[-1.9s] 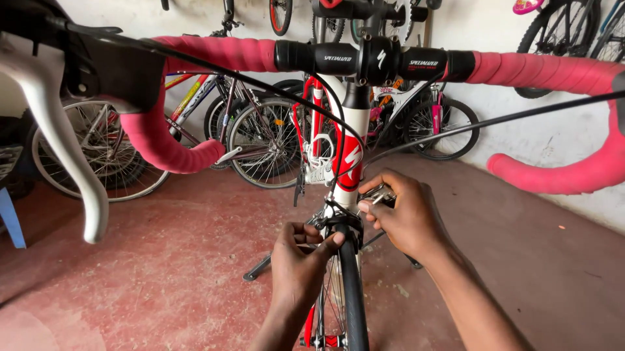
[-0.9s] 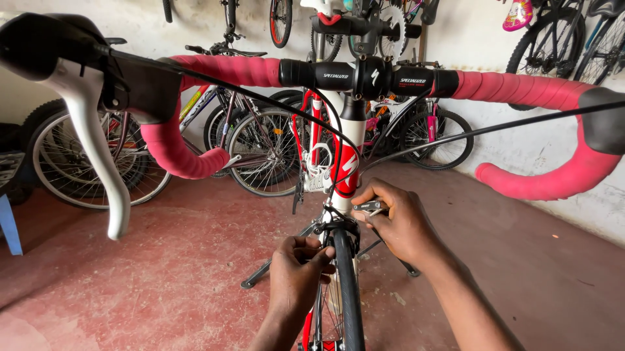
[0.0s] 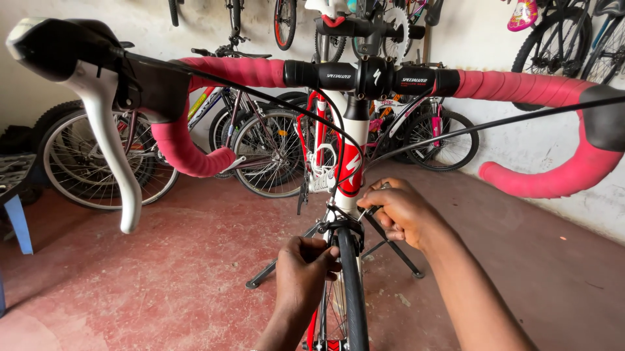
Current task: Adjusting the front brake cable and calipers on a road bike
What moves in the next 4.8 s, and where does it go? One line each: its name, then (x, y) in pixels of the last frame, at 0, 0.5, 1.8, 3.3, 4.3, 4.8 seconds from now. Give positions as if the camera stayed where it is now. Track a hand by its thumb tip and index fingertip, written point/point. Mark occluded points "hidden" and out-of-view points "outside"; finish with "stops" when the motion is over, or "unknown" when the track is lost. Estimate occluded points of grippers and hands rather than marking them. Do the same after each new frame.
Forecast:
left hand: (336, 248)/(324, 247) (337, 249)/(331, 247) (339, 247)/(335, 246) (115, 211)/(154, 120) (149, 195)/(166, 117) (148, 182)/(155, 117)
right hand: (360, 203)/(369, 199) (372, 205)/(376, 203) (376, 202)/(375, 202) (374, 208)/(362, 200) (369, 205)/(367, 207) (369, 202)/(366, 206)

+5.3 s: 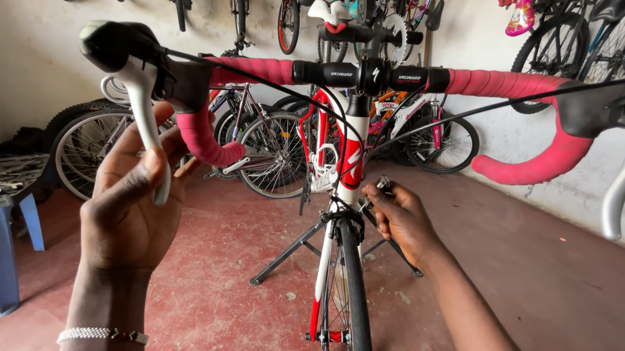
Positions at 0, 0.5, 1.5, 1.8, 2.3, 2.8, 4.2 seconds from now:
folding metal multi-tool: (377, 191) (382, 192) (382, 262) (372, 296) (405, 262) (379, 254) (377, 253)
left hand: (155, 162)/(172, 106) (218, 150)/(212, 134) (215, 147)/(207, 130) (212, 144)/(205, 129) (213, 146)/(201, 126) (212, 148)/(201, 129) (205, 144)/(199, 126)
right hand: (370, 189)/(363, 194) (376, 181)/(369, 197) (370, 246)/(365, 244) (365, 295)/(328, 287) (393, 265)/(381, 256) (366, 250)/(357, 241) (360, 251)/(356, 247)

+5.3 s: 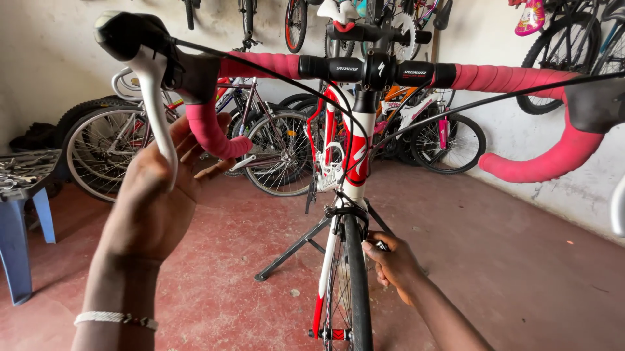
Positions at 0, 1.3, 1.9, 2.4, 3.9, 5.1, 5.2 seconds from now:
folding metal multi-tool: (381, 247) (380, 254) (379, 251) (374, 246) (392, 215) (379, 188) (378, 189)
silver brake lever: (157, 117) (153, 103) (161, 106) (155, 106) (162, 120) stops
left hand: (165, 168)/(212, 108) (157, 142)/(199, 97) (176, 147)/(205, 98) (165, 144)/(198, 101) (178, 158)/(197, 109) (169, 159)/(197, 104) (171, 156)/(195, 104)
right hand: (364, 244)/(360, 239) (358, 275)/(357, 237) (360, 264)/(352, 244) (359, 249)/(351, 242) (387, 191)/(389, 202) (378, 183)/(380, 168) (378, 183)/(378, 169)

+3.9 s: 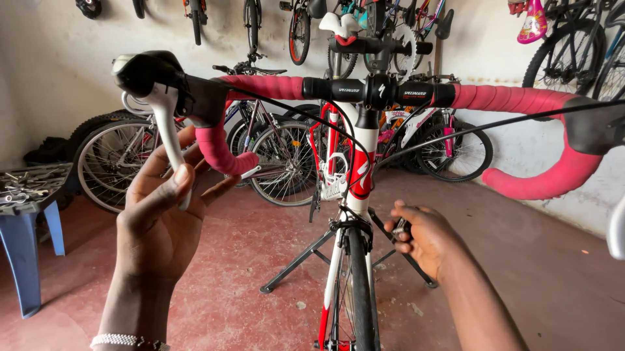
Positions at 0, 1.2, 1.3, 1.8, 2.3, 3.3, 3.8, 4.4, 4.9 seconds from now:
folding metal multi-tool: (399, 227) (385, 200) stops
left hand: (185, 178)/(204, 128) (176, 179)/(203, 123) (179, 175)/(202, 123) (179, 180)/(205, 123) (179, 180)/(206, 125) (172, 181)/(205, 125) (180, 184)/(197, 124) (180, 183)/(191, 124) (182, 185)/(199, 133)
right hand: (394, 203)/(396, 214) (384, 195)/(386, 180) (384, 195)/(384, 181) (384, 195)/(385, 181) (385, 203)/(373, 179) (377, 192)/(394, 190) (379, 194)/(377, 192) (377, 203)/(386, 201) (372, 191)/(390, 203)

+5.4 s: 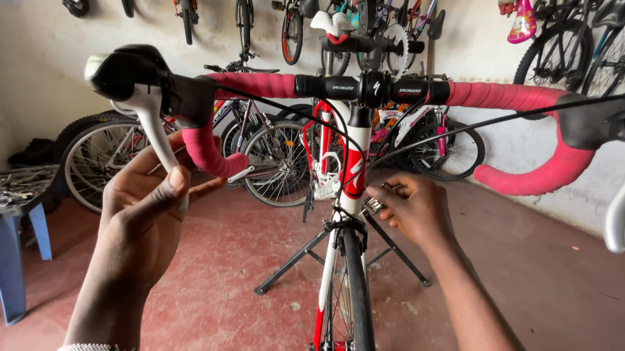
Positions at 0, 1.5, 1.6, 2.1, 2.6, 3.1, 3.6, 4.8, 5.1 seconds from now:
folding metal multi-tool: (377, 201) (379, 204) (378, 204) (385, 204) (383, 200) (381, 202) (380, 203) (393, 275) (397, 293)
silver brake lever: (159, 144) (152, 143) (154, 143) (155, 142) (156, 143) (156, 143) (157, 143) (128, 119) (119, 105)
left hand: (184, 178)/(194, 128) (171, 184)/(201, 130) (170, 185)/(201, 131) (173, 183)/(199, 131) (176, 185)/(205, 130) (176, 188)/(202, 131) (171, 188)/(202, 131) (146, 157)/(178, 113) (143, 134)/(167, 99)
right hand: (368, 189)/(378, 193) (374, 191)/(383, 196) (374, 191)/(388, 202) (381, 216)/(370, 198) (377, 206)/(368, 196) (366, 194)/(369, 200) (373, 189)/(400, 211) (386, 348)/outside (371, 296)/(375, 296)

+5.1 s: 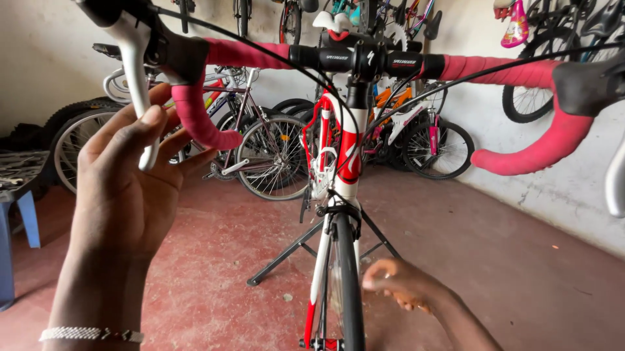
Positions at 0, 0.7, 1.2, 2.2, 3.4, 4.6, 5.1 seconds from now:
folding metal multi-tool: (389, 281) (367, 262) (367, 266) (367, 274) hidden hidden hidden
silver brake lever: (139, 90) (151, 98) (142, 89) (140, 96) (159, 102) (144, 102) (141, 113)
left hand: (161, 118)/(182, 86) (173, 135)/(193, 94) (161, 127)/(181, 83) (148, 123)/(178, 86) (217, 123)/(220, 121) (160, 130)/(198, 134) (175, 130)/(199, 118)
right hand: (365, 283)/(368, 284) (352, 262)/(350, 262) (351, 251)/(352, 267) (347, 288)/(343, 262) (366, 277)/(358, 255) (358, 321)/(346, 305) outside

